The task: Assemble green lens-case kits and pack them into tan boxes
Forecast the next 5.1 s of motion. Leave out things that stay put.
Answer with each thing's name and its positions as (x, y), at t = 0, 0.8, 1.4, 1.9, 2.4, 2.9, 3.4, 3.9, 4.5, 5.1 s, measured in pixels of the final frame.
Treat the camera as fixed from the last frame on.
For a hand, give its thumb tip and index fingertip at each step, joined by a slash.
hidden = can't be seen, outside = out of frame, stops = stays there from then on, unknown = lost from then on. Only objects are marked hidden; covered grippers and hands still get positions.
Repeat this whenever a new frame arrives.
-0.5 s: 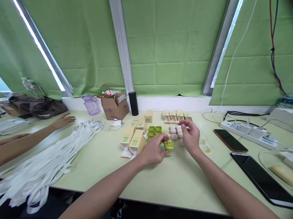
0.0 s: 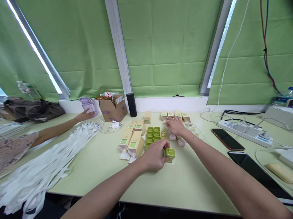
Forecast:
tan box with green label: (164, 116) (163, 115) (152, 122) (170, 140) (166, 142) (168, 143) (166, 130) (163, 131) (163, 130) (162, 132)
left hand: (165, 160)/(168, 150) (160, 136)/(159, 131) (151, 124)/(151, 121) (159, 142)/(162, 132) (157, 143)/(160, 143) (158, 142)/(162, 135) (162, 138)/(156, 125) (158, 134)/(158, 128) (163, 141)/(161, 130) (162, 137)/(161, 130)
right hand: (167, 124)/(166, 126) (165, 122)/(163, 121) (165, 150)/(161, 153) (173, 140)/(169, 128) (176, 142)/(170, 145) (172, 145)/(172, 134) (170, 138)/(173, 125) (169, 138)/(166, 130) (172, 138)/(167, 129) (168, 138)/(167, 128)

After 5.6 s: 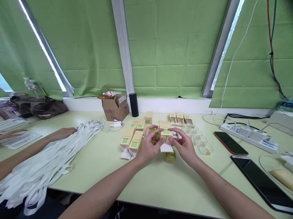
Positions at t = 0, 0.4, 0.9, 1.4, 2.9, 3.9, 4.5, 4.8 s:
tan box with green label: (166, 133) (168, 132) (166, 132) (164, 131) (165, 131) (157, 123) (154, 127) (157, 129)
left hand: (166, 138)/(164, 131) (165, 147)/(165, 127) (165, 141)/(163, 129) (164, 138)/(160, 131) (165, 139)/(162, 133) (159, 133)/(159, 127) (156, 131)/(149, 122) (158, 133)/(150, 124)
right hand: (169, 137)/(168, 130) (171, 135)/(171, 128) (171, 137)/(169, 129) (170, 141)/(168, 130) (170, 138)/(168, 131) (168, 150)/(167, 132) (169, 155)/(166, 147) (172, 158)/(169, 149)

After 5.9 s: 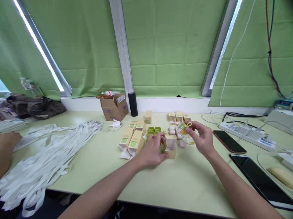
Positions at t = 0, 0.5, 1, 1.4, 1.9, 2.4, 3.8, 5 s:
assembled green-lidded clear lens case: (183, 129) (181, 130) (170, 137) (171, 139) (169, 144) (168, 147) (166, 148) hidden
tan box with green label: (170, 149) (170, 150) (168, 153) (168, 153) (168, 153) (167, 152) (165, 151) (165, 152)
left hand: (168, 156)/(165, 138) (168, 145)/(169, 144) (165, 142)/(167, 136) (160, 146)/(166, 132) (159, 147)/(166, 132) (159, 146)/(164, 131) (161, 142)/(164, 131) (163, 144)/(164, 132)
right hand: (186, 127)/(185, 124) (184, 129)/(182, 125) (173, 137)/(170, 132) (172, 139)/(171, 135) (169, 146)/(170, 143) (170, 143)/(168, 146) (173, 142)/(172, 135) (167, 143)/(169, 136)

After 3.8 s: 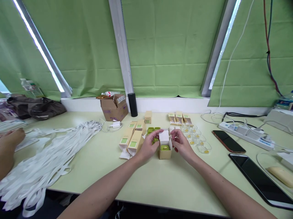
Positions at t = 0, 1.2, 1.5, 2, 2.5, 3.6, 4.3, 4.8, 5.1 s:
left hand: (160, 142)/(164, 131) (162, 144)/(164, 133) (163, 144)/(163, 134) (163, 143)/(162, 143) (162, 143)/(162, 144) (162, 151)/(162, 152) (155, 142)/(159, 142) (155, 143)/(161, 140) (157, 144)/(159, 148)
right hand: (172, 142)/(171, 135) (167, 143)/(169, 136) (166, 143)/(168, 137) (165, 144)/(168, 141) (169, 143)/(170, 143) (171, 150)/(170, 152) (173, 152)/(168, 144) (172, 151)/(169, 140) (176, 147)/(170, 138)

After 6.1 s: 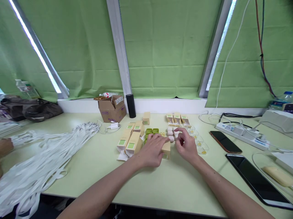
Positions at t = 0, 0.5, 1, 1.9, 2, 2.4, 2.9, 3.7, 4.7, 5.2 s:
tan box with green label: (166, 150) (158, 121) (155, 121) (154, 119) (154, 119) (154, 118) stops
green square lens-case lid: hidden (148, 149) (148, 149) (148, 149) (148, 149) (148, 149) (148, 149) (149, 149) (162, 141) (165, 137)
left hand: (162, 155)/(171, 142) (155, 123)/(161, 115) (154, 123)/(157, 117) (161, 127)/(159, 120) (161, 126)/(159, 119) (161, 125)/(159, 116) (163, 118)/(162, 115) (146, 150)/(146, 152) (155, 147)/(159, 147) (162, 143)/(164, 133)
right hand: (177, 141)/(175, 133) (177, 139)/(176, 133) (173, 145)/(170, 137) (172, 146)/(167, 139) (172, 146)/(167, 140) (172, 146)/(165, 139) (170, 150)/(164, 148) (166, 156)/(166, 158) (163, 147)/(163, 137) (167, 142)/(170, 130)

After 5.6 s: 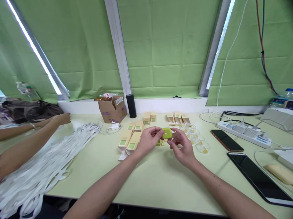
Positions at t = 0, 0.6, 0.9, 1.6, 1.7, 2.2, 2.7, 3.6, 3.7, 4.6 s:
green square lens-case lid: (167, 133) (167, 137) (164, 139) (155, 129) (155, 129) (155, 130) (155, 130) (158, 132) (158, 133) (165, 139)
small yellow plastic ring: (163, 144) (163, 144) (163, 144) (163, 144) (163, 144) (163, 144) (163, 144) (171, 137) (172, 135) (169, 136)
left hand: (166, 131)/(164, 133) (164, 137)/(162, 135) (166, 146)/(168, 132) (154, 130)/(156, 127) (154, 130)/(156, 127) (154, 131)/(157, 128) (153, 131)/(157, 128) (157, 133)/(158, 128) (158, 134)/(158, 128) (168, 146)/(163, 134)
right hand: (169, 141)/(170, 130) (169, 140)/(168, 133) (166, 141)/(167, 134) (180, 134)/(178, 135) (180, 136)/(177, 137) (168, 147)/(164, 148) (170, 150)/(163, 150) (172, 135)/(172, 135) (173, 133)/(173, 135) (170, 138)/(169, 136)

